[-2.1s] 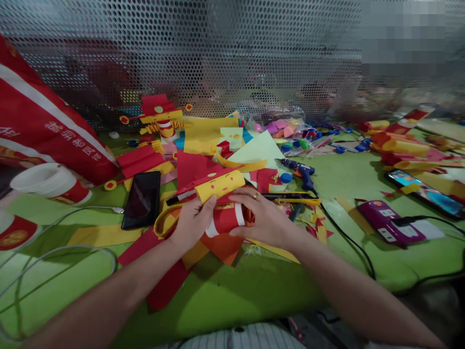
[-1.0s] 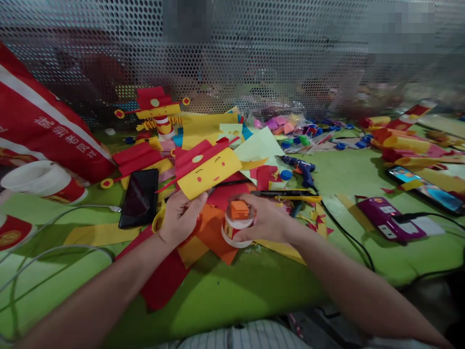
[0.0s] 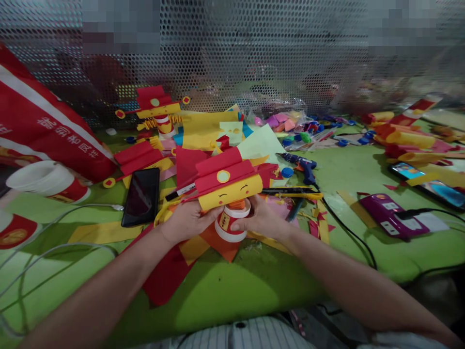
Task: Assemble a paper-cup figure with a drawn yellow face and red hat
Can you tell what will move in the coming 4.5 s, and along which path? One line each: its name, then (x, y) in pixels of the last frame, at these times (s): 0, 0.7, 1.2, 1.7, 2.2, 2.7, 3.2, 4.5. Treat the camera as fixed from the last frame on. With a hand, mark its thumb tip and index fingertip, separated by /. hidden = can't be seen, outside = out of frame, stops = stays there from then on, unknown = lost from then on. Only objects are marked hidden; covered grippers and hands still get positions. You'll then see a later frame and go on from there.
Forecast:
red and white paper cup with orange folded paper neck: (233, 221) (234, 224) (234, 224) (234, 224) (232, 222) (231, 219) (230, 211) (231, 214)
left hand: (225, 208)/(229, 201) (234, 201)/(230, 189) (234, 199)/(231, 192) (229, 196)/(227, 196) (218, 204)/(228, 199) (215, 206)/(229, 205) (219, 198)/(232, 195) (225, 204)/(236, 195)
right hand: (230, 229)/(224, 194) (235, 195)/(236, 185) (239, 191)/(241, 191) (249, 185)/(244, 193) (241, 232)/(230, 197) (230, 221)/(222, 204) (229, 212)/(229, 184) (242, 207)/(250, 174)

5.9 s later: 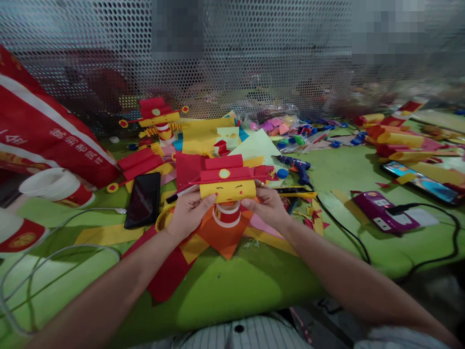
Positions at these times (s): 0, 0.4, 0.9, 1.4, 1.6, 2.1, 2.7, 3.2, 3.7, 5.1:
left hand: (217, 197)/(223, 199) (215, 200)/(222, 195) (219, 198)/(227, 195) (220, 200)/(225, 197) (222, 206)/(226, 195) (222, 209)/(225, 195) (220, 208)/(226, 203) (218, 203)/(227, 198) (214, 191)/(212, 202) (221, 196)/(223, 188)
right hand: (239, 202)/(232, 199) (241, 197)/(235, 193) (243, 194)/(238, 199) (238, 201)/(234, 193) (237, 202)/(235, 198) (237, 208)/(233, 200) (238, 207)/(232, 201) (245, 193)/(237, 194) (241, 195)/(237, 195) (238, 197)/(234, 187)

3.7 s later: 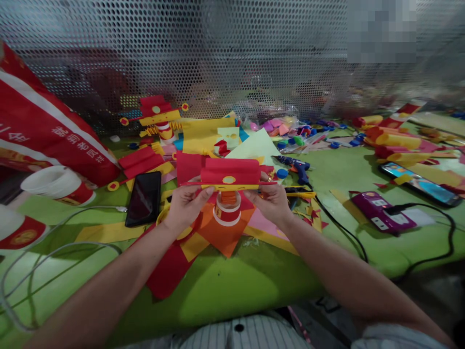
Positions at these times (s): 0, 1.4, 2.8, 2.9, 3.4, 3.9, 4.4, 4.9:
yellow paper face with red hat: (230, 177) (227, 173) (229, 182) (229, 182) (221, 170) (207, 160) (201, 158) (203, 161)
left hand: (215, 189)/(212, 201) (222, 194)/(223, 187) (222, 205)/(226, 199) (221, 204)/(225, 200) (217, 196)/(217, 190) (206, 177)/(209, 179) (205, 178)/(203, 176) (203, 179)/(205, 179)
right hand: (241, 194)/(237, 194) (238, 195)/(234, 186) (237, 203)/(231, 199) (237, 203)/(231, 199) (244, 198)/(241, 176) (291, 161)/(289, 165) (301, 169)/(313, 173) (299, 171)/(300, 173)

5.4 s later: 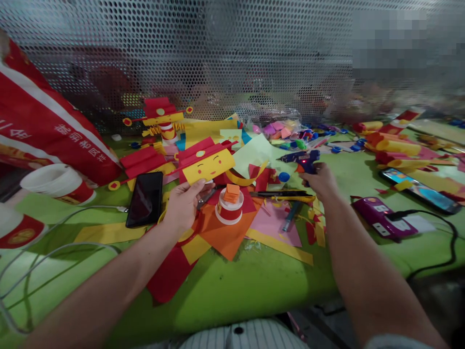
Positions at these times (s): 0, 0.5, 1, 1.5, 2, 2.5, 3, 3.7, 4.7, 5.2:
yellow paper face with red hat: (206, 162) (204, 160) (205, 159) (208, 158) (207, 158) (207, 158) (206, 157) (207, 157) (206, 155) (216, 157)
blue hot glue gun: (302, 159) (326, 148) (265, 191) (262, 193) (265, 191) (263, 193) (266, 191) (266, 194) (307, 154) (282, 167)
left hand: (209, 181)/(206, 182) (207, 180)/(206, 183) (206, 178)/(208, 181) (209, 180)/(208, 185) (208, 179)/(210, 182) (207, 179)/(209, 182) (209, 180)/(209, 184) (208, 179)/(209, 185) (205, 179)/(206, 173) (212, 184)/(213, 178)
right hand: (298, 175)/(304, 168) (301, 164)/(303, 166) (260, 208)/(261, 193) (256, 207)/(259, 194) (259, 204)/(261, 193) (257, 206)/(259, 195) (259, 205)/(261, 194) (257, 208)/(261, 195) (299, 153)/(301, 164) (286, 162)/(293, 167)

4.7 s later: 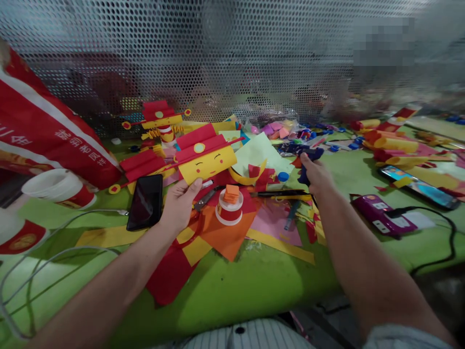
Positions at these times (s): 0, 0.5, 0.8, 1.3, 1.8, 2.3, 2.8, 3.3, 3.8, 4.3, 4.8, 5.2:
yellow paper face with red hat: (205, 157) (215, 159) (217, 159) (225, 166) (228, 170) (230, 172) stops
blue hot glue gun: (305, 153) (281, 167) (285, 174) stops
left hand: (205, 181)/(206, 175) (212, 186)/(212, 180) (215, 187)/(216, 186) (221, 191)/(222, 181) (222, 193)/(223, 185) (222, 194)/(225, 188) (221, 197)/(226, 189) stops
right hand: (297, 153)/(299, 163) (285, 161)/(292, 167) (234, 208)/(233, 183) (229, 199)/(228, 191) (233, 199)/(229, 191) stops

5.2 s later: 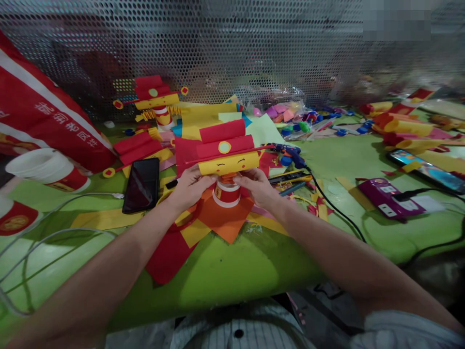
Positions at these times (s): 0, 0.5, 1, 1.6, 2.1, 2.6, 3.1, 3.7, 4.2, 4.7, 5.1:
yellow paper face with red hat: (226, 153) (227, 154) (230, 156) (230, 159) stops
left hand: (221, 178)/(227, 171) (221, 176)/(228, 170) (222, 180)/(226, 174) (223, 185)/(227, 177) (222, 186)/(228, 179) (223, 188)/(228, 178) (222, 189)/(228, 178) (222, 190)/(228, 182) stops
right hand: (232, 180)/(228, 172) (248, 180)/(258, 163) (238, 185)/(235, 172) (239, 186)/(233, 181) (236, 192)/(228, 174) (235, 194)/(228, 176) (234, 195)/(227, 176) (234, 194)/(228, 174) (234, 194)/(227, 174) (233, 194)/(227, 177) (234, 192)/(229, 179)

